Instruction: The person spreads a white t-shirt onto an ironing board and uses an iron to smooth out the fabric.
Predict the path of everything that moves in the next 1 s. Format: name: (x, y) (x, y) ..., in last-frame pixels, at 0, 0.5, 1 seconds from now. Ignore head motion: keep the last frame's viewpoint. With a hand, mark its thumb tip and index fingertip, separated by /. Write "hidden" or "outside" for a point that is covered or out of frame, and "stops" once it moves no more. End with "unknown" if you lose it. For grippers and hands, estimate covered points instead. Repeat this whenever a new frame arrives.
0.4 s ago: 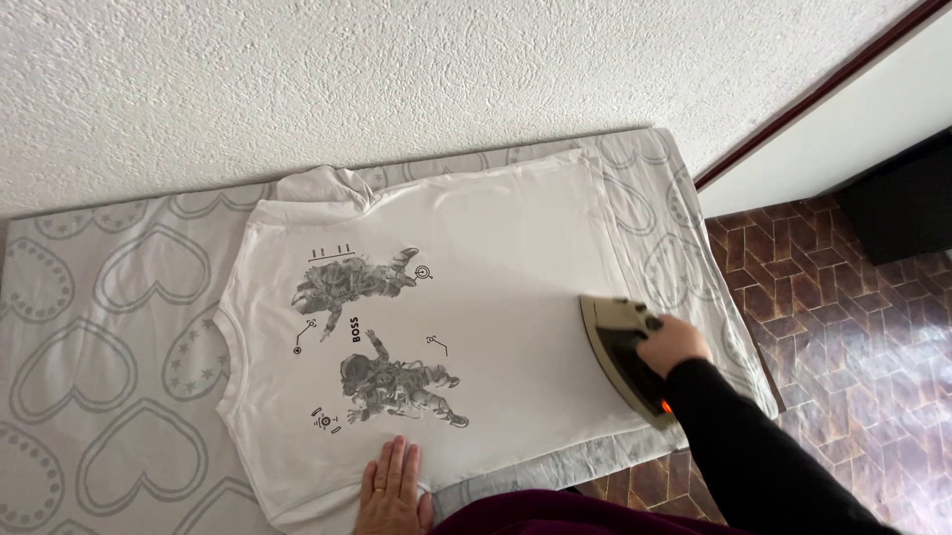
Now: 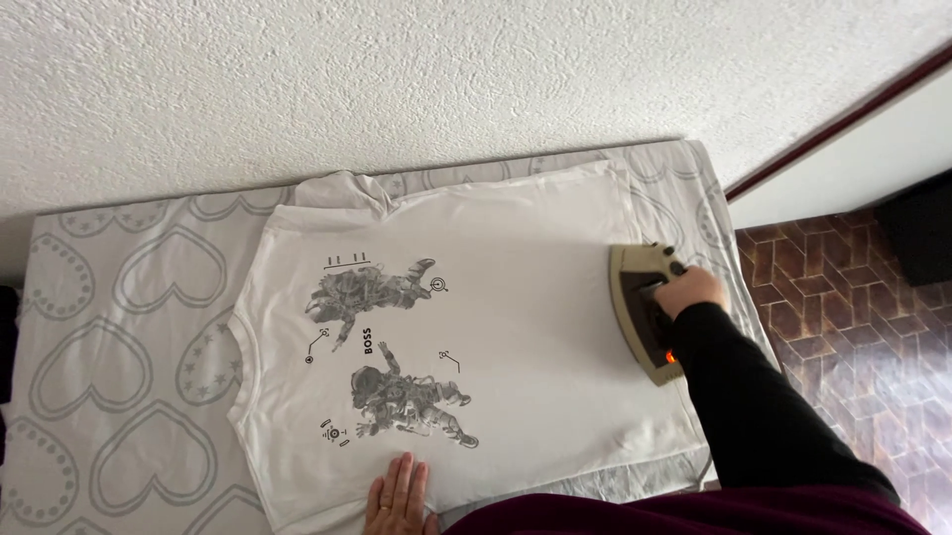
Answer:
beige clothes iron: (650, 309) (615, 275) (601, 244)
left hand: (435, 511)/(421, 464) (420, 488)/(423, 465) (425, 488)/(427, 460)
right hand: (662, 293)/(676, 289) (620, 246)/(642, 248) (602, 209)/(617, 221)

